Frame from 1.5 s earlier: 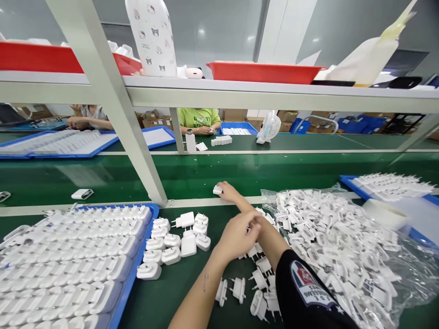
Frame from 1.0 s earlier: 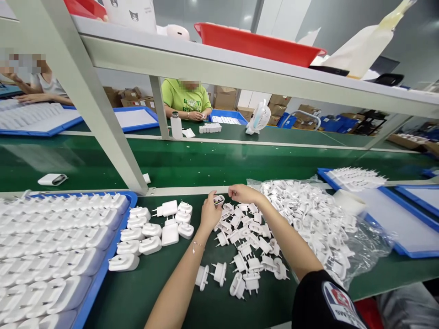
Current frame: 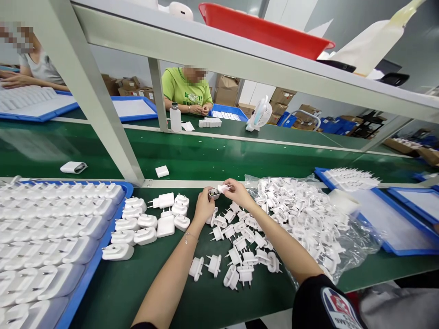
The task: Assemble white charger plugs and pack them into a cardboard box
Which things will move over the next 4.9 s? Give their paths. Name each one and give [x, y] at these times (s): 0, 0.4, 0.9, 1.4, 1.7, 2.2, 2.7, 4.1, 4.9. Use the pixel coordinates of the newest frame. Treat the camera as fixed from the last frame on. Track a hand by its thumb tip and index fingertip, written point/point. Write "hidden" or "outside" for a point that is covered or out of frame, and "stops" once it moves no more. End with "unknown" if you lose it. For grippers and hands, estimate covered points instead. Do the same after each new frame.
white charger body: [213, 194] [213, 195] [215, 196] [220, 196] [157, 259] [119, 274] stops
white charger body: [162, 171] [162, 171] [162, 171] [162, 171] [162, 171] [217, 201] [222, 199] [217, 200] [218, 198]
white two-pin plug cap: [223, 188] [215, 189] [215, 190] [221, 192] [155, 256] [113, 272] stops
left hand: [211, 200]/[214, 190] [211, 199]/[211, 188] [212, 192]/[213, 191] [219, 202]/[222, 192] [155, 269]/[152, 253] [174, 266]/[179, 252] [217, 204]/[215, 191] [213, 204]/[215, 198] [214, 200]/[216, 194]
right hand: [225, 191]/[223, 188] [217, 190]/[214, 190] [218, 192]/[215, 191] [224, 189]/[218, 185] [207, 182]/[201, 170] [214, 207]/[211, 198] [244, 190]/[242, 189] [219, 195]/[217, 192] [218, 197]/[218, 197]

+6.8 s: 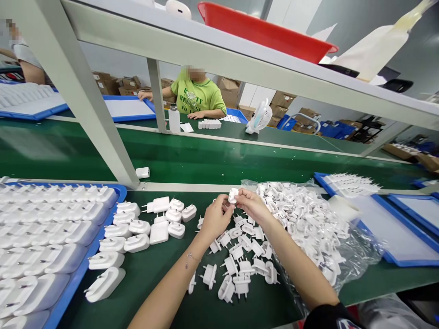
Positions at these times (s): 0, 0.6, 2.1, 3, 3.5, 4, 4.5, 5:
white charger body: [226, 207] [219, 206] [219, 202] [200, 202] stops
white charger body: [143, 173] [143, 173] [143, 173] [205, 175] [228, 203] [227, 200] [224, 199] [224, 201]
white two-pin plug cap: [233, 196] [225, 196] [221, 198] [200, 199] stops
left hand: [233, 206]/[232, 200] [213, 211]/[214, 189] [218, 205]/[219, 196] [226, 208]/[228, 199] [223, 213]/[223, 199] [219, 206]/[223, 200] stops
right hand: [235, 196]/[238, 197] [227, 197]/[227, 195] [223, 200]/[220, 200] [207, 181]/[202, 173] [226, 196]/[228, 197] [235, 215]/[223, 212] [234, 217]/[225, 218] [230, 196]/[227, 194]

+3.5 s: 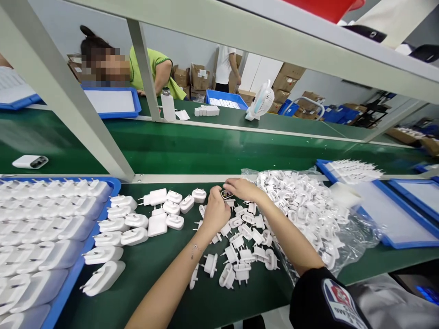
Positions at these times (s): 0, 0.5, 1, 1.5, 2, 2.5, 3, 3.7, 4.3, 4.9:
white charger body: [227, 194] [226, 191] [223, 190] [223, 192] [224, 192] [224, 191] [226, 196] [162, 266] [168, 246] [167, 246]
white two-pin plug cap: hidden hidden hidden [228, 185] [223, 188] [223, 187] [225, 190] [163, 261] [168, 242] [167, 244]
left hand: [222, 204]/[222, 190] [217, 197]/[222, 191] [216, 196]/[219, 191] [217, 196]/[220, 190] [217, 196]/[220, 191] [219, 195]/[223, 188] [224, 203]/[225, 189] [159, 273]/[162, 260] [164, 261]/[161, 240] [165, 274]/[161, 258]
right hand: [225, 186]/[227, 187] [235, 205]/[222, 202] [234, 207]/[225, 208] [229, 186]/[226, 185] [225, 188]/[221, 187] [226, 190]/[225, 191] [226, 194]/[222, 188] [183, 247]/[186, 247] [189, 222]/[182, 192] [157, 233]/[158, 217]

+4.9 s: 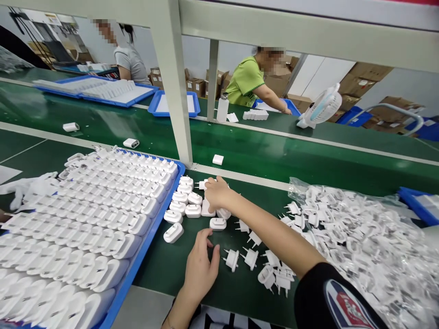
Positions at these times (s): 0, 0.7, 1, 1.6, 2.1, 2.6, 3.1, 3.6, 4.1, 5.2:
white charger body: [217, 224] [219, 227] [220, 237] [192, 222] stops
assembled white charger: [208, 208] [203, 217] [204, 217] [209, 234] [178, 243] [189, 229] stops
white charger body: [218, 159] [218, 159] [218, 159] [218, 159] [218, 159] [218, 159] [218, 159] [296, 181] [247, 237] [235, 238]
white two-pin plug cap: [217, 222] [218, 225] [219, 235] [196, 216] stops
white two-pin plug cap: hidden hidden hidden hidden hidden hidden hidden hidden [265, 217] [234, 240]
left hand: [215, 245]/[213, 232] [221, 238]/[214, 221] [216, 242]/[215, 234] [187, 253]/[185, 239] [182, 265]/[188, 258] [184, 255]/[188, 248] [188, 256]/[191, 251] [227, 255]/[231, 246] [234, 242]/[234, 232] [230, 245]/[233, 235]
right hand: [210, 211]/[210, 199] [205, 222]/[201, 200] [209, 210]/[208, 208] [217, 231]/[209, 232] [183, 239]/[179, 233] [205, 194]/[200, 182] [222, 169]/[216, 161] [277, 185]/[276, 181] [266, 215]/[270, 211] [236, 241]/[230, 233]

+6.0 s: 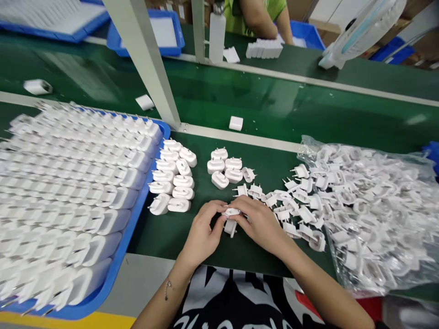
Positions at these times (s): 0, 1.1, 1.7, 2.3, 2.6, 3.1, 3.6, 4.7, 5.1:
white charger body: [231, 213] [173, 214] stops
white charger body: [236, 123] [269, 134] [223, 213] [224, 212] [224, 212] [224, 212] [223, 215] [170, 226] [170, 226]
white charger body: hidden hidden [214, 94] [214, 94] [214, 94] [214, 94] [214, 94] [255, 124] [232, 215]
white two-pin plug cap: [232, 211] [171, 213] stops
white two-pin plug cap: hidden [245, 197] [244, 194] [242, 219] [233, 242] [229, 212] [223, 213] [168, 225] [168, 225]
left hand: [224, 217]/[229, 214] [204, 247]/[209, 235] [219, 220]/[220, 210] [231, 245]/[231, 218] [228, 252]/[227, 224] [218, 223]/[207, 198] [217, 220]/[219, 209] [208, 238]/[206, 219] [225, 218]/[230, 204]
right hand: [233, 215]/[229, 213] [264, 138]/[261, 131] [250, 199]/[249, 188] [246, 222]/[237, 201] [242, 246]/[231, 223] [236, 214]/[227, 207] [226, 213]/[222, 211] [261, 136]/[253, 123] [271, 191]/[265, 177]

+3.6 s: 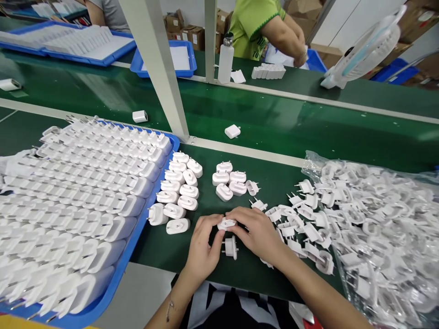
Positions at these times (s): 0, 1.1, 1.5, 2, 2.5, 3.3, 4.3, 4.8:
white charger body: [226, 226] [174, 234] stops
white charger body: [233, 131] [258, 139] [231, 223] [227, 225] [226, 236] [226, 236] [238, 225] [238, 221]
white two-pin plug cap: [227, 223] [172, 233] stops
white two-pin plug cap: [252, 187] [252, 187] [252, 187] [253, 185] [252, 273] [254, 214] [241, 223] [241, 226]
left hand: [221, 231]/[223, 219] [211, 249]/[211, 229] [229, 229]/[234, 215] [224, 229]/[227, 216] [246, 285]/[247, 259] [213, 238]/[219, 210] [229, 231]/[236, 223] [230, 231]/[237, 223]
right hand: [230, 223]/[226, 221] [266, 149]/[258, 136] [275, 204]/[270, 189] [255, 189]/[253, 183] [258, 284]/[249, 263] [250, 219]/[250, 214] [246, 225]/[236, 223] [246, 228]/[237, 224]

